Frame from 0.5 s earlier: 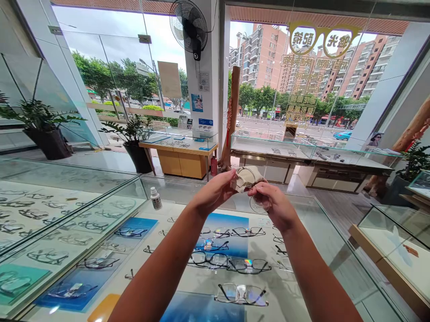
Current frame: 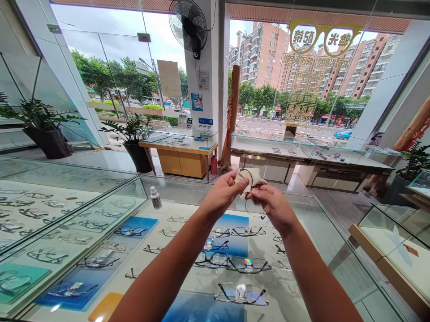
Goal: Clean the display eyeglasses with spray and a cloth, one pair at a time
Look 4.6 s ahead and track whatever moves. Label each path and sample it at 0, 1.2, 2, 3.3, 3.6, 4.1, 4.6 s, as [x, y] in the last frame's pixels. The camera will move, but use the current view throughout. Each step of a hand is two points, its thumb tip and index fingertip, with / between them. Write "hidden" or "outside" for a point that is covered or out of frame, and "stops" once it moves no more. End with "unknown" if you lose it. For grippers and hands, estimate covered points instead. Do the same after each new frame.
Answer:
thin round-frame eyeglasses: [251, 191] [252, 192] [251, 191] [245, 196] [250, 190] [262, 179] [260, 189]
beige cleaning cloth: [251, 177] [251, 178] [248, 178] [249, 183] [244, 177] [242, 165] [250, 165]
left hand: [252, 179]/[254, 178] [244, 171]/[249, 179] [249, 182]/[254, 178] [245, 173]/[246, 184] [238, 166]/[248, 173] [241, 173]/[246, 162] [250, 185]/[259, 174]
right hand: [252, 191]/[248, 197] [251, 193]/[247, 199] [253, 190]/[248, 196] [243, 198]/[238, 203] [252, 188]/[246, 194] [269, 179]/[263, 180] [263, 184]/[260, 188]

